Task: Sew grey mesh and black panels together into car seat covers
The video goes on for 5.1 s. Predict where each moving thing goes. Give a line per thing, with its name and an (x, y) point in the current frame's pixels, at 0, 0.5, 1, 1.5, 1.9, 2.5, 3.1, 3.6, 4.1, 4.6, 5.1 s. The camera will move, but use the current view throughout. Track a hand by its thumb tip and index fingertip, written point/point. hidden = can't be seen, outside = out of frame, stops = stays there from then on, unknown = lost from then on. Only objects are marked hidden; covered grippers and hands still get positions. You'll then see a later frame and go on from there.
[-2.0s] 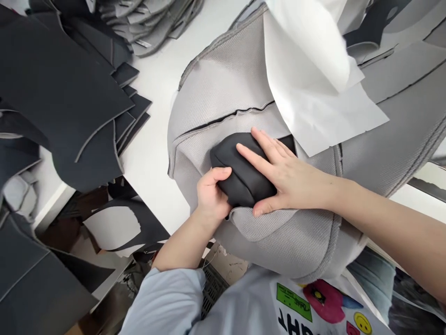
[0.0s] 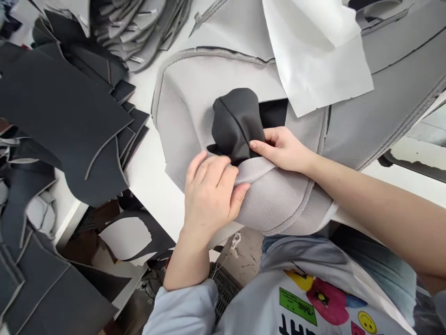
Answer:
grey mesh and black seat cover: (282, 116) (289, 110) (286, 121) (288, 121) (287, 121) (290, 124) (292, 121) (316, 102) (313, 102) (304, 107) (313, 102)
left hand: (252, 184)/(243, 177) (253, 165)/(235, 176) (241, 162)/(236, 177) (246, 167)/(246, 179) (250, 170)/(243, 184) (235, 146)/(234, 168) (236, 149)/(233, 173) (284, 188)/(276, 199) (282, 181)/(297, 179) (287, 183)/(287, 197) (266, 148)/(241, 163)
right hand: (246, 146)/(263, 152) (251, 143)/(261, 157) (250, 142)/(265, 157) (255, 147)/(264, 162) (256, 147)/(266, 162) (251, 224)/(268, 216) (255, 210)/(272, 207) (274, 141)/(273, 127) (321, 181)/(323, 191) (314, 159)/(318, 166) (282, 147)/(290, 151)

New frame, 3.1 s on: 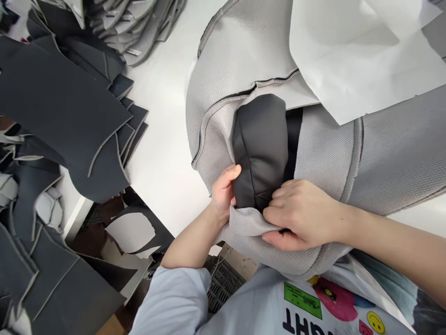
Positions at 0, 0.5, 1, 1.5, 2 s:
grey mesh and black seat cover: (310, 130) (345, 109) (343, 111) (328, 115) (342, 111)
left hand: (240, 162)/(236, 185) (295, 209)/(285, 219) (296, 206)/(315, 208) (301, 208)/(301, 226) (279, 170)/(246, 181)
right hand: (261, 236)/(280, 227) (289, 163)/(287, 138) (344, 209)/(347, 223) (334, 176)/(339, 187) (297, 165)/(305, 167)

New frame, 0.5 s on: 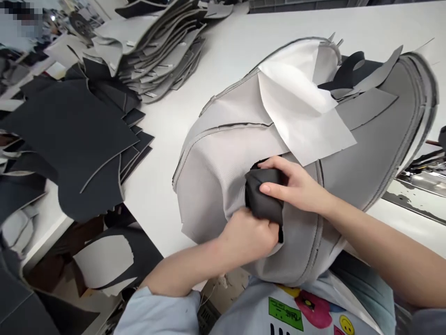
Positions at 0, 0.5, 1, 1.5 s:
grey mesh and black seat cover: (293, 154) (290, 155) (284, 156) (289, 155)
left hand: (269, 225)/(262, 236) (266, 222)/(277, 222) (270, 223)/(270, 239) (250, 193)/(229, 201)
right hand: (257, 188)/(259, 170) (300, 224)/(302, 234) (296, 199)/(300, 207) (265, 190)/(274, 191)

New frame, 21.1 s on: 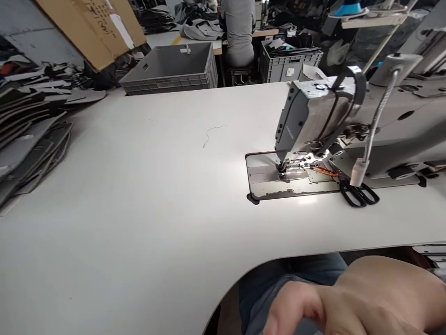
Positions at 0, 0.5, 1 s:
long black fabric panel: hidden (85, 289) (175, 281)
black-handled scissors: (354, 190) (354, 190) (372, 187)

